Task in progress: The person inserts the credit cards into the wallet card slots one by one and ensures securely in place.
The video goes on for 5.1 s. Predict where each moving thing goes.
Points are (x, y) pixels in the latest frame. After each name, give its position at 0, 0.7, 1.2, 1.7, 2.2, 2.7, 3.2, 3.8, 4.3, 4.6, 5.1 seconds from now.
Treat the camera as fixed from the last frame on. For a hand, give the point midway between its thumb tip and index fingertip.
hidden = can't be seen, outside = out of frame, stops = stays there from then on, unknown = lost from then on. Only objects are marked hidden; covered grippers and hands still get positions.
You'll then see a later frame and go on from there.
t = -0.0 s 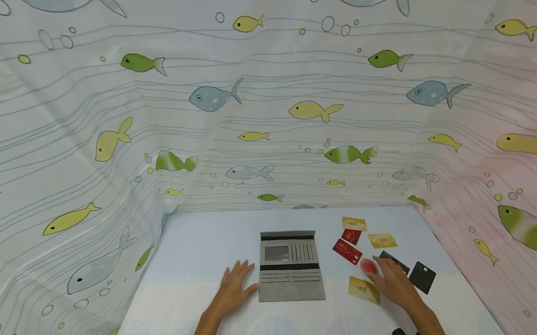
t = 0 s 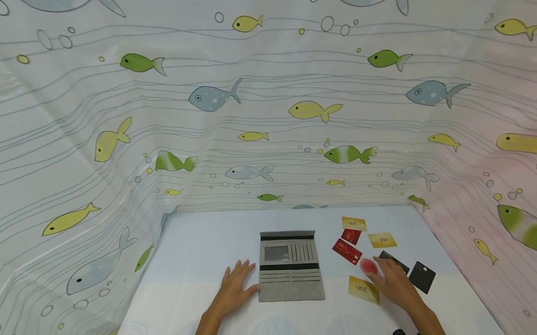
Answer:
gold VIP card: (364, 290) (364, 290) (364, 290) (363, 289) (363, 288) (363, 288) (364, 288) (366, 288) (354, 283) (337, 276) (331, 266)
left hand: (252, 276) (259, 282) stops
right hand: (367, 269) (372, 286) (368, 296) (369, 296) (368, 295) (369, 294) (369, 289) (374, 289) (361, 282) (344, 274) (337, 265)

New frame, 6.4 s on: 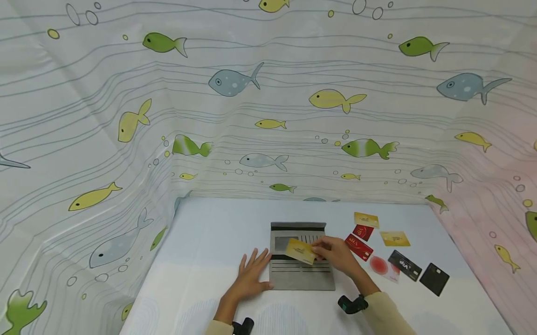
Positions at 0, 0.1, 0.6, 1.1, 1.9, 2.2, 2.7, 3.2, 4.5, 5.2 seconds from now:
gold VIP card: (301, 251) (299, 251) (289, 250) (286, 253) (287, 255) (287, 256) (286, 258) (285, 261) stops
right hand: (306, 250) (304, 250) (294, 249) (289, 251) (289, 252) (289, 253) (289, 256) (288, 260) stops

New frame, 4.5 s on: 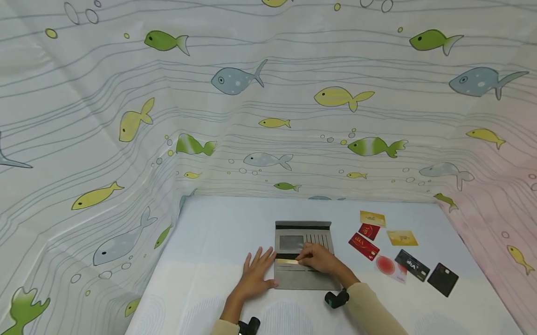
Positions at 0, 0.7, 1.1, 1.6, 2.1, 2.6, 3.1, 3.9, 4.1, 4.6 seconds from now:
right hand: (293, 264) (293, 264) (293, 263) (292, 263) (299, 254) (327, 246) (350, 246) (364, 251) stops

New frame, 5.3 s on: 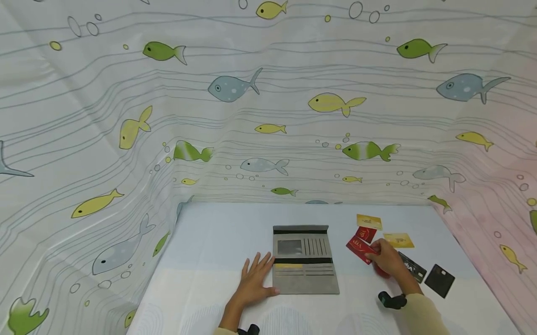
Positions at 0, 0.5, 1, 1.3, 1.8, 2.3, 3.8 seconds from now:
red VIP card: (362, 249) (361, 248) (353, 250) (340, 246) (309, 251) (298, 256) (286, 258)
right hand: (366, 252) (368, 249) (361, 249) (348, 245) (316, 248) (304, 253) (291, 259)

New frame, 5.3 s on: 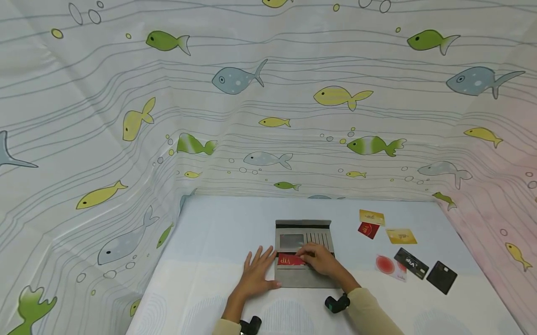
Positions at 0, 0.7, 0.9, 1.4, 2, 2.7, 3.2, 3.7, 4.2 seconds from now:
right hand: (294, 258) (293, 264) (293, 264) (293, 266) (292, 266) (292, 267) (301, 262) (342, 256) (395, 261)

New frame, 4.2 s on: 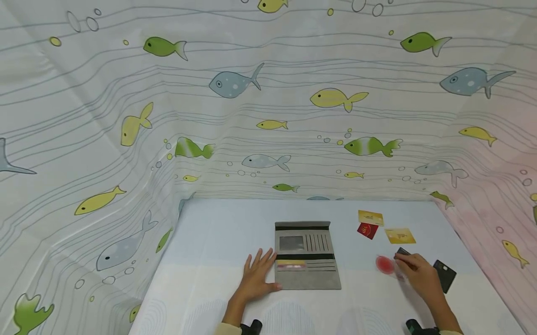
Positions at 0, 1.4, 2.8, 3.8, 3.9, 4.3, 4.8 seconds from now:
black VIP card: (406, 257) (411, 262) (413, 257) (337, 253) (327, 254) (307, 255) (293, 255)
right hand: (394, 260) (417, 272) (427, 262) (346, 252) (335, 253) (313, 254) (301, 254)

